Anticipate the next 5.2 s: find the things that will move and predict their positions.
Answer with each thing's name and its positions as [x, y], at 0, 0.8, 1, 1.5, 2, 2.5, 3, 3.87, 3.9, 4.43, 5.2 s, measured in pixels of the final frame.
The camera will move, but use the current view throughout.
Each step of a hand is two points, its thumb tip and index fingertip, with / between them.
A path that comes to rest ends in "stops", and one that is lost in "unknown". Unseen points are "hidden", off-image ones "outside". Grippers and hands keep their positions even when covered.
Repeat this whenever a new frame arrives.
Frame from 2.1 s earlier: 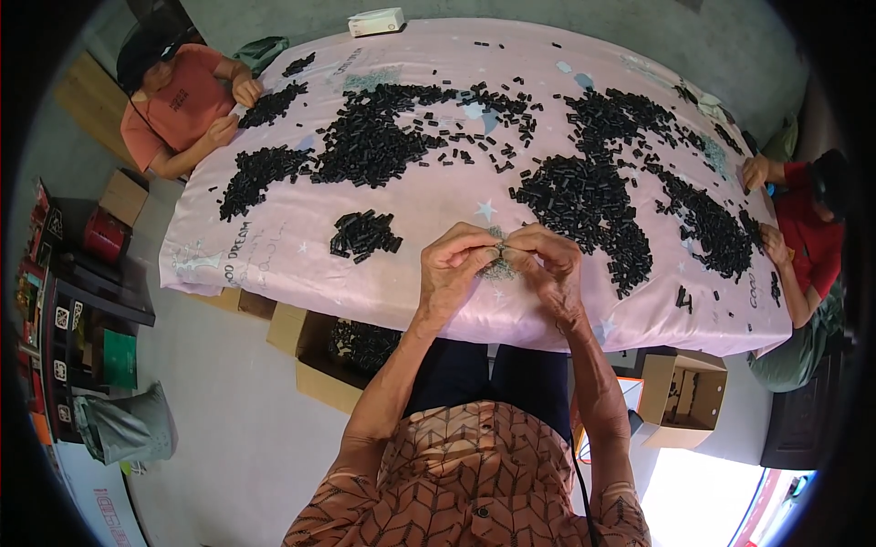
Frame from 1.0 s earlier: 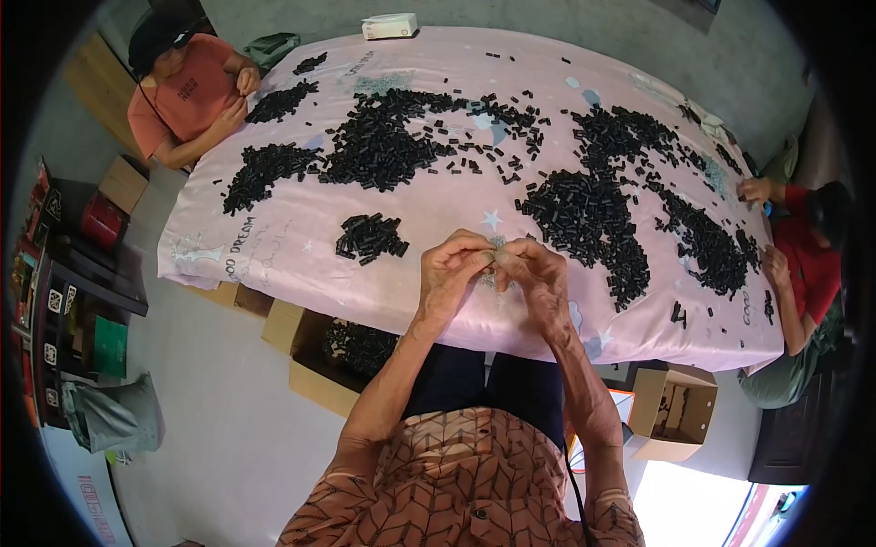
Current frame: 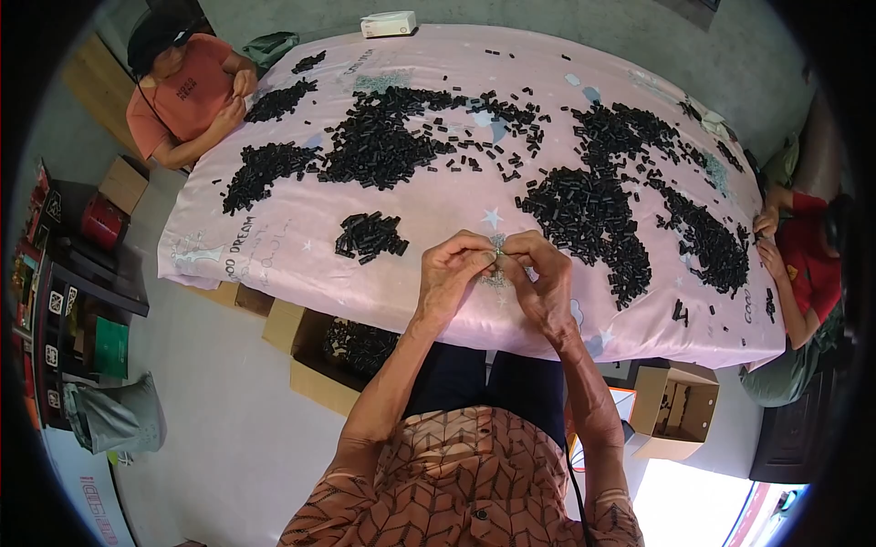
small black plastic clip piece: [493, 253] [490, 249] [490, 249] [485, 256] [489, 253] [496, 257] [489, 250] [487, 251] [488, 253] [499, 263] [502, 269]
small black plastic clip piece: hidden hidden hidden hidden hidden hidden hidden [523, 231] [520, 235] [515, 267] [515, 278]
right hand: [506, 261]/[506, 251] [511, 258]/[509, 246] [515, 256]/[515, 246] [516, 259]/[514, 248] [514, 266]/[516, 256] [510, 266]/[513, 257] [579, 242]/[576, 236] [530, 239]/[523, 232] [529, 245]/[521, 235] [520, 276]/[521, 269] [514, 285]/[522, 276]

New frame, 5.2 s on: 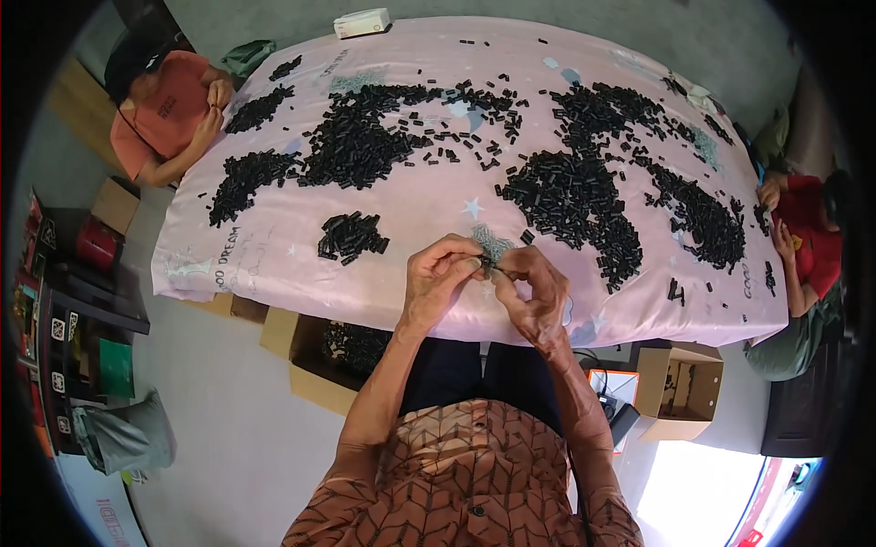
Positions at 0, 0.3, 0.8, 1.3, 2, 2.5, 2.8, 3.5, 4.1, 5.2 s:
small black plastic clip piece: [485, 260] [485, 262] [483, 268] [481, 270] [481, 286] [485, 288] [485, 289] [484, 290] [481, 288] [495, 283]
small black plastic clip piece: [498, 268] [497, 270] [489, 273] [487, 274] [486, 287] [489, 289] [489, 289] [491, 293] [489, 292] [502, 287]
left hand: [471, 263]/[477, 250] [474, 267]/[480, 254] [473, 273]/[476, 260] [474, 276]/[481, 261] [473, 287]/[479, 261] [476, 292]/[481, 265] [477, 294]/[480, 266] [475, 288]/[483, 261] [471, 286]/[480, 258] [458, 255]/[491, 257]
right hand: [499, 276]/[505, 265] [498, 277]/[504, 268] [495, 284]/[499, 274] [486, 292]/[494, 280] [483, 302]/[492, 269] [482, 304]/[491, 272] [477, 309]/[489, 271] [476, 304]/[478, 269] [469, 306]/[475, 270] [476, 292]/[493, 271]

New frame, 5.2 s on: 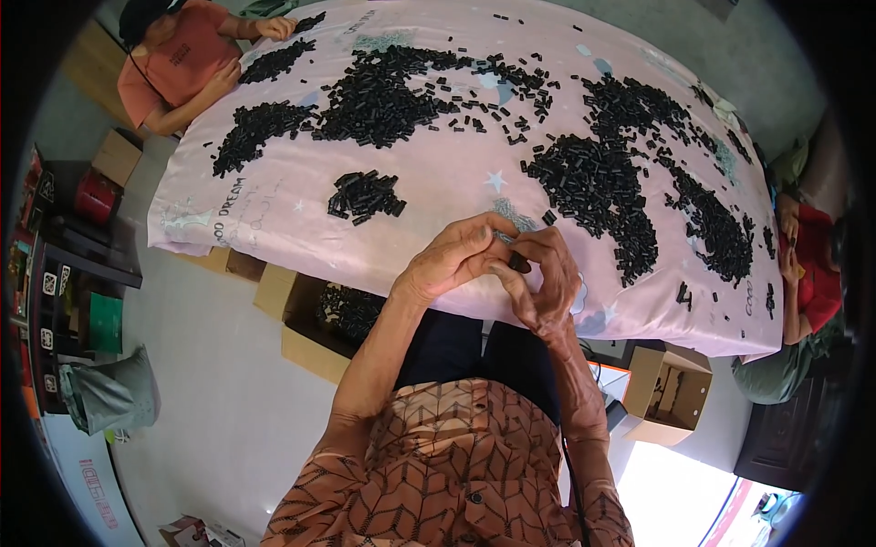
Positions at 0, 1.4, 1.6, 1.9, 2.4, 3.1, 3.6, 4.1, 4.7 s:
small black plastic clip piece: [516, 260] [341, 207] hidden hidden hidden hidden hidden hidden hidden
small black plastic clip piece: [549, 217] [549, 217] [549, 217] [549, 213] [549, 215] [467, 202] [468, 205] [483, 218] [494, 230]
left hand: [482, 226]/[514, 233] [347, 215]/[345, 205] [458, 219]/[459, 214] [546, 218]/[538, 213] [541, 217]/[547, 212] [464, 208]/[467, 190] [465, 212]/[467, 195] [476, 225]/[479, 202] [487, 240]/[489, 222]
right hand: [495, 266]/[517, 247] [591, 249]/[582, 248] [594, 251]/[586, 250] [585, 250]/[577, 248] [581, 250]/[572, 250] [554, 237]/[549, 228] [501, 266]/[509, 262] [510, 256]/[511, 249] [513, 239]/[512, 228]

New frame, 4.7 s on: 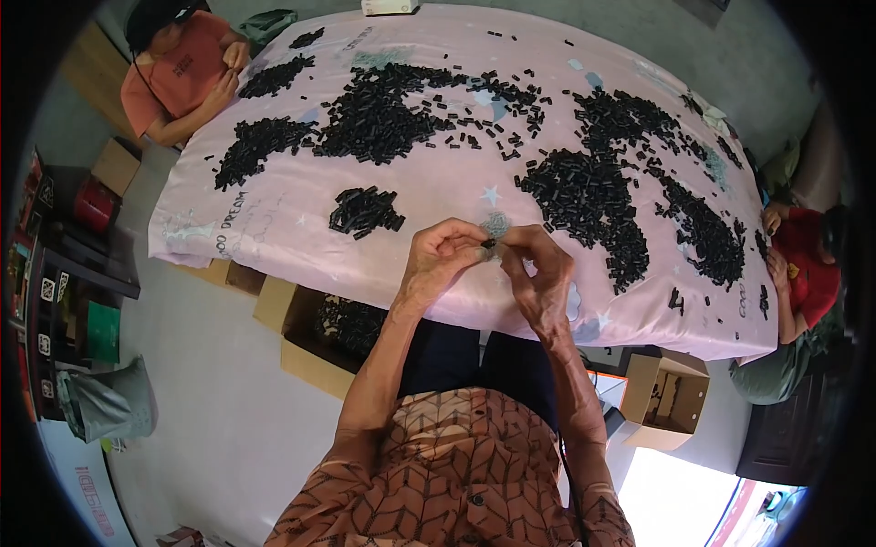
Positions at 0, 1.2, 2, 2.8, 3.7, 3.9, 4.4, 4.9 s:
small black plastic clip piece: [489, 243] [467, 230] [469, 231] [475, 239] [494, 253] [491, 250] [491, 253] [494, 260]
small black plastic clip piece: hidden hidden [537, 204] [519, 224] [507, 257] [504, 258] [502, 261] [502, 266]
left hand: [482, 254]/[483, 236] [462, 238]/[468, 218] [469, 245]/[471, 222] [474, 248]/[474, 230] [485, 263]/[488, 248] [485, 259]/[486, 241] [486, 264]/[488, 247] [487, 270]/[492, 256]
right hand: [507, 252]/[506, 242] [560, 210]/[560, 210] [540, 205]/[543, 203] [524, 232]/[524, 222] [505, 270]/[510, 257] [506, 270]/[511, 257] [507, 271]/[509, 261] [509, 274]/[514, 264]

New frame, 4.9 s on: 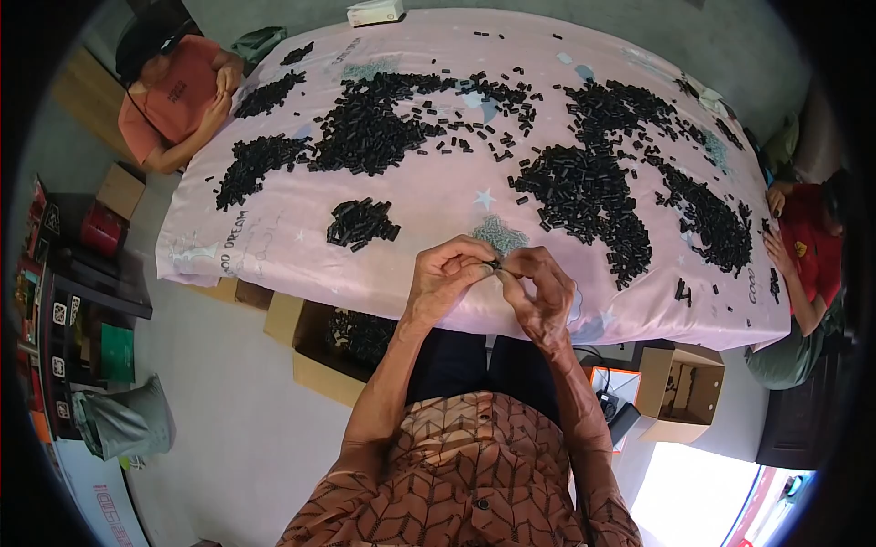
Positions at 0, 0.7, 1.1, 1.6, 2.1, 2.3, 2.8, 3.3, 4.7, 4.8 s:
small black plastic clip piece: [490, 263] [488, 268] [489, 274] [488, 284] [488, 290] [487, 294] [491, 297] [491, 299] [488, 295] [459, 265]
small black plastic clip piece: [500, 268] [493, 275] [493, 279] [492, 286] [494, 292] [493, 297] [498, 301] [497, 302] [493, 299] [464, 268]
left hand: [485, 273]/[489, 258] [479, 275]/[483, 259] [479, 285]/[487, 260] [481, 292]/[490, 270] [478, 295]/[484, 263] [479, 297]/[487, 263] [479, 293]/[492, 261] [481, 292]/[495, 267] [478, 294]/[487, 268] [448, 268]/[451, 250]
right hand: [506, 276]/[510, 266] [495, 289]/[502, 275] [486, 294]/[504, 284] [477, 306]/[504, 295] [474, 312]/[488, 271] [474, 313]/[487, 275] [477, 314]/[489, 280] [477, 311]/[492, 289] [484, 314]/[497, 279] [522, 291]/[537, 262]

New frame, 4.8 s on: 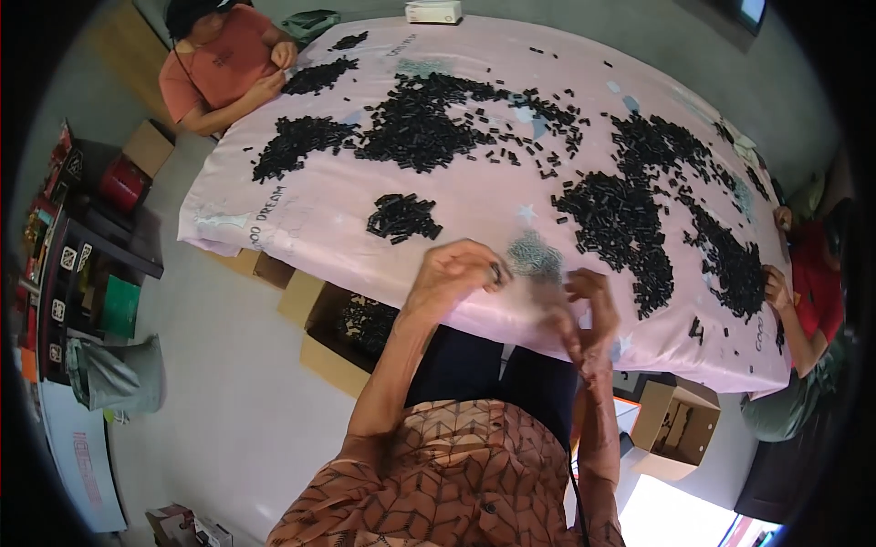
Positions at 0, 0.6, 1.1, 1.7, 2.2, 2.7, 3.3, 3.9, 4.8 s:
small black plastic clip piece: [495, 272] [367, 222] hidden hidden hidden hidden hidden hidden hidden
small black plastic clip piece: [500, 276] [368, 226] hidden hidden hidden hidden hidden hidden hidden
small black plastic clip piece: hidden hidden hidden [546, 228] [478, 234] [484, 240] [503, 267] [537, 277] [522, 278]
left hand: [484, 274]/[490, 257] [383, 210]/[378, 203] [535, 222]/[532, 217] [541, 237]/[542, 232] [479, 242]/[485, 226] [484, 247]/[490, 231] [511, 276]/[512, 265] [529, 282]/[538, 272] [531, 283]/[532, 278]
right hand: [552, 306]/[570, 280] [595, 287]/[599, 279] [595, 289]/[598, 281] [613, 285]/[614, 280] [575, 295]/[571, 282] [542, 287]/[547, 283] [547, 289]/[553, 284] stops

